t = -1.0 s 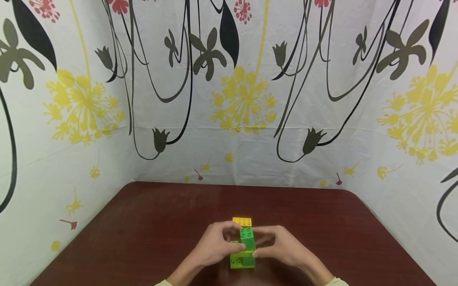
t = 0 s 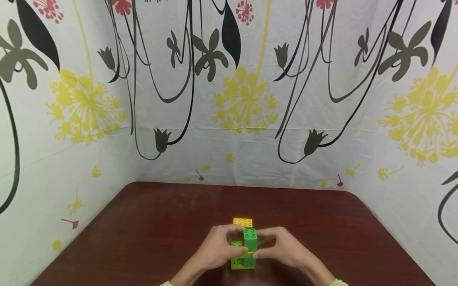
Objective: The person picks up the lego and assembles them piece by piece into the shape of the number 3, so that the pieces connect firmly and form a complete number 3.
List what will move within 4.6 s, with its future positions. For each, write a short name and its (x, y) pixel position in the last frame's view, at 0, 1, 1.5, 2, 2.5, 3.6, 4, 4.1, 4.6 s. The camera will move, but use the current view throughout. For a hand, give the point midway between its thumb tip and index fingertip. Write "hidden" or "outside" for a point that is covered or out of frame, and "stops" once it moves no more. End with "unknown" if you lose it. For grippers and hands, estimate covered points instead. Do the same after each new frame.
right hand: (254, 246) (254, 237) (255, 237) stops

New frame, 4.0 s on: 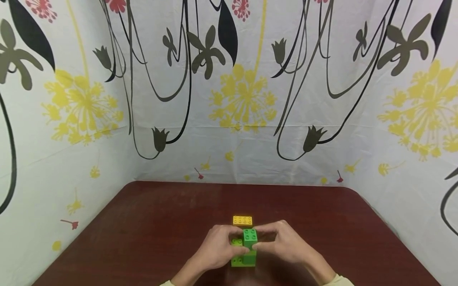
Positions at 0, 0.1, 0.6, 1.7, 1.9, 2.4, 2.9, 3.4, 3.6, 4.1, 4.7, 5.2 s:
left hand: (253, 243) (252, 244) (252, 244) (243, 237) (238, 229) (239, 222) stops

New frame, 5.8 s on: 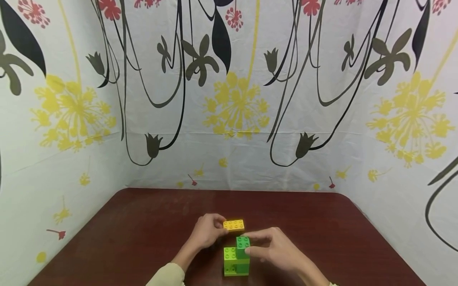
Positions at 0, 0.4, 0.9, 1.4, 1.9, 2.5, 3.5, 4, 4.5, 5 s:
flat yellow lego plate: (233, 226) (234, 227) (233, 229) (232, 229) (231, 228) (232, 227) (236, 239) stops
left hand: (231, 227) (232, 229) (230, 232) (230, 234) (229, 232) (228, 231) (231, 241) stops

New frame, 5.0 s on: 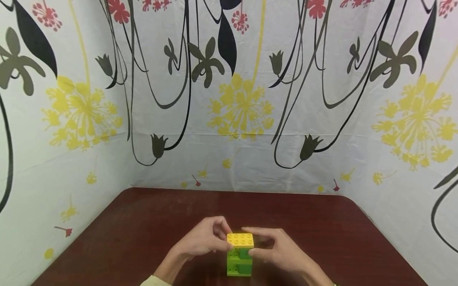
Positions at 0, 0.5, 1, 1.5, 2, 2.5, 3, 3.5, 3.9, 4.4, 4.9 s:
left hand: (234, 243) (234, 244) (234, 244) (234, 245) (235, 244) (236, 250) (235, 257) (235, 257) (234, 258) (234, 257) (235, 253)
right hand: (249, 240) (250, 240) (250, 239) (249, 241) (250, 241) (250, 242) (250, 241) (251, 240) (252, 251) (251, 255) (251, 251)

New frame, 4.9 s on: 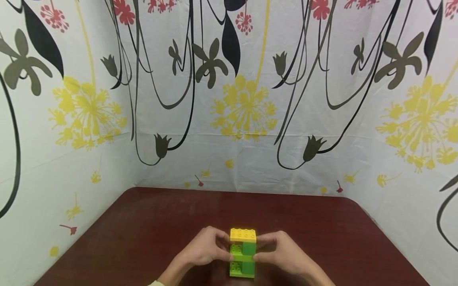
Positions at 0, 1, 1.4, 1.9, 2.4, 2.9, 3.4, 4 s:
green square lego brick: (249, 249) (250, 233) (251, 229) (250, 227) (250, 229) (250, 230) (249, 231) hidden
flat yellow lego plate: (243, 235) (244, 221) (245, 217) (245, 216) (244, 218) (244, 220) (244, 221) hidden
lime and green lego stack: (243, 266) (246, 254) (246, 250) (246, 250) (246, 251) (247, 252) (245, 252) hidden
left hand: (238, 253) (238, 241) stops
right hand: (254, 251) (257, 236) (259, 232) (260, 231) (259, 235) (258, 237) (257, 239) unknown

